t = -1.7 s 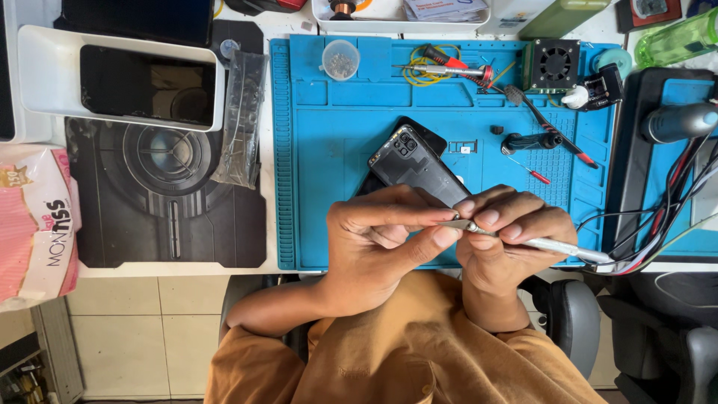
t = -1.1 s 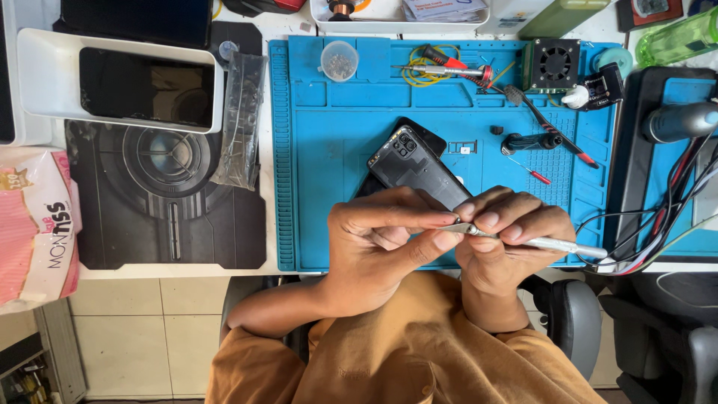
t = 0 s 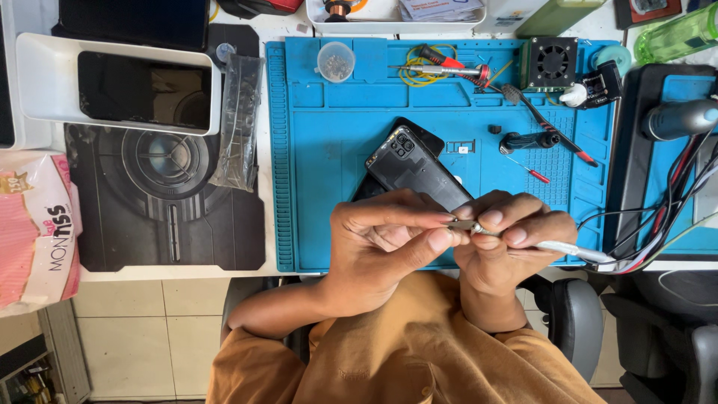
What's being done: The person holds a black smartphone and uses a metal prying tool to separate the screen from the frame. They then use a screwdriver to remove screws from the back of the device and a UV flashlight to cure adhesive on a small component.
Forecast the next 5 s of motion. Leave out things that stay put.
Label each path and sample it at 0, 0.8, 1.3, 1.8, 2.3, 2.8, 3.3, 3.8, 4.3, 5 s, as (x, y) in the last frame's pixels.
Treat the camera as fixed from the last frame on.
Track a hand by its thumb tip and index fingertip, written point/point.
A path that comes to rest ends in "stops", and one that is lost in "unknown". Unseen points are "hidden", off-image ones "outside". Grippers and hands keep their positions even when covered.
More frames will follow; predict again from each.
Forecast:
right hand: (482, 239)/(515, 232) (480, 240)/(509, 229) (485, 236)/(516, 231) (491, 235)/(520, 230) (499, 234)/(529, 225) (491, 239)/(521, 230) (487, 240)/(518, 226) (490, 239)/(520, 228) (490, 246)/(522, 235) (482, 241)/(517, 234)

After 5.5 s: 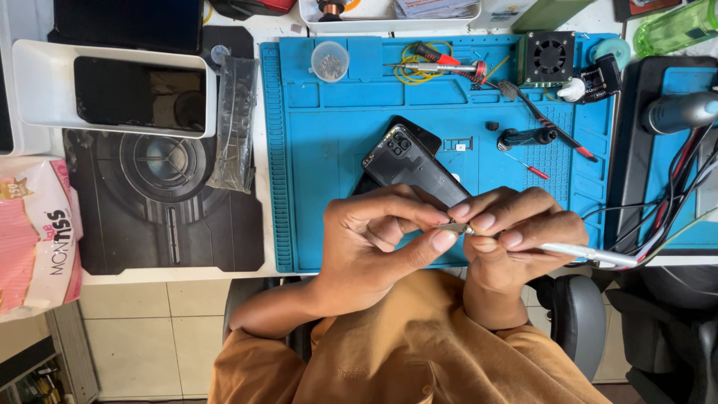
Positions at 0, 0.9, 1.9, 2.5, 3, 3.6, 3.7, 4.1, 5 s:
silver craft knife: (536, 245) (541, 241) (536, 239) (538, 238) (544, 237) (546, 234) (546, 232) (535, 236) (539, 233)
tiny black phone component: (451, 221) (454, 224) (454, 227) (457, 230) (456, 231) (455, 234) (456, 235) (458, 229) (462, 234)
left hand: (444, 238)/(445, 221) (444, 239)/(449, 222) (444, 240)/(451, 223) (445, 245)/(452, 230) (445, 244)/(453, 228) (444, 245)/(452, 229) (445, 244)/(451, 231) (446, 244)/(450, 233) (449, 249)/(456, 234)
right hand: (479, 238)/(515, 230) (491, 238)/(521, 229) (491, 241)/(518, 227) (490, 242)/(520, 227) (496, 242)/(524, 227) (501, 238)/(528, 224) (503, 239)/(527, 225) (490, 246)/(516, 229) (496, 241)/(525, 230)

